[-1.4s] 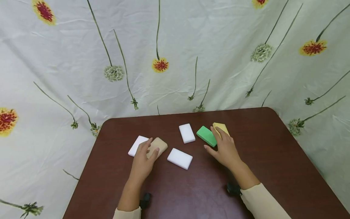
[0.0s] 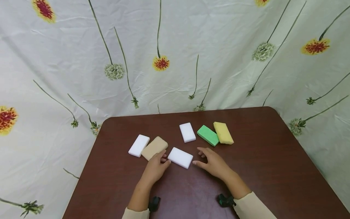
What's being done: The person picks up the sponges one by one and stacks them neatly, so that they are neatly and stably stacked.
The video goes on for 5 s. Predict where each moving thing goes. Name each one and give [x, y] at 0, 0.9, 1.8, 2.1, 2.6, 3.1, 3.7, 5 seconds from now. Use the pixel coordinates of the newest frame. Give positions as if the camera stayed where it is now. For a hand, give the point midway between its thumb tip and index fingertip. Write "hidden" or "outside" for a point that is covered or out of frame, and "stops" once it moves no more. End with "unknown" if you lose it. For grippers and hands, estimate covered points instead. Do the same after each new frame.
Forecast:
left hand: [161, 155] [165, 155] [168, 155] stops
right hand: [188, 155] [186, 156] [187, 155] [188, 154] [187, 154] [189, 154] [200, 148] [222, 135]

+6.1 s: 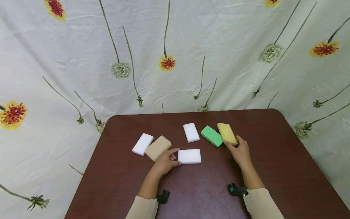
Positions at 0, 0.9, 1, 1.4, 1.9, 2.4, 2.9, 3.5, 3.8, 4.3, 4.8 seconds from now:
yellow sponge: [227, 134] [225, 132] [223, 132] [216, 134] [204, 142] [195, 150] [190, 154] stops
right hand: [225, 138] [225, 136] [223, 136] [216, 138] [206, 145] [198, 150] [194, 152] [193, 152] [193, 152] [192, 152] [194, 148]

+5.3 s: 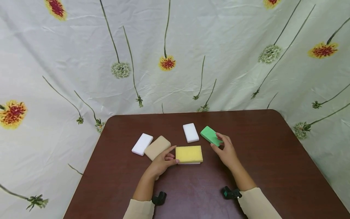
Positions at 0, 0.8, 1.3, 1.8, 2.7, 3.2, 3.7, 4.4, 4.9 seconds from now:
yellow sponge: [189, 155] [189, 155] [189, 154] [189, 154] [189, 154] [189, 154] [189, 155] [189, 160] [189, 162]
green sponge: [211, 136] [213, 136] [213, 136] [213, 137] [212, 138] [207, 140] [199, 142] [189, 150] [188, 151]
right hand: [206, 139] [212, 138] [214, 141] [214, 142] [214, 142] [209, 143] [202, 145] [192, 150] [191, 151]

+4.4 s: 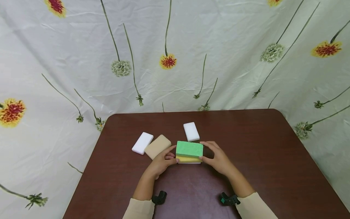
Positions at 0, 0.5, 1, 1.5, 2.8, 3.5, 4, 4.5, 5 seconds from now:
right hand: [193, 150] [192, 151] [192, 150] [191, 150] [197, 136] [192, 135] [191, 132] [188, 133] [189, 134]

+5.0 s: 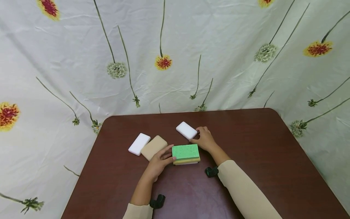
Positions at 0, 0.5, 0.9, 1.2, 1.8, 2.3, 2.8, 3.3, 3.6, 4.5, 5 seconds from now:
white sponge: [186, 131] [187, 131] [188, 130] [190, 131] [194, 131] [195, 133] [191, 139] [188, 147] stops
right hand: [186, 135] [187, 135] [188, 134] [191, 134] [195, 134] [197, 135] [194, 140] [191, 146] stops

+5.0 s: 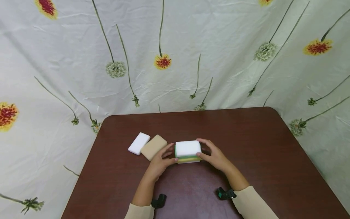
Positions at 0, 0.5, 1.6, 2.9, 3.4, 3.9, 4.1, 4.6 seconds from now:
left hand: [169, 150] [157, 148] [139, 147] [141, 152] [142, 153] [141, 154] [142, 152] [144, 149]

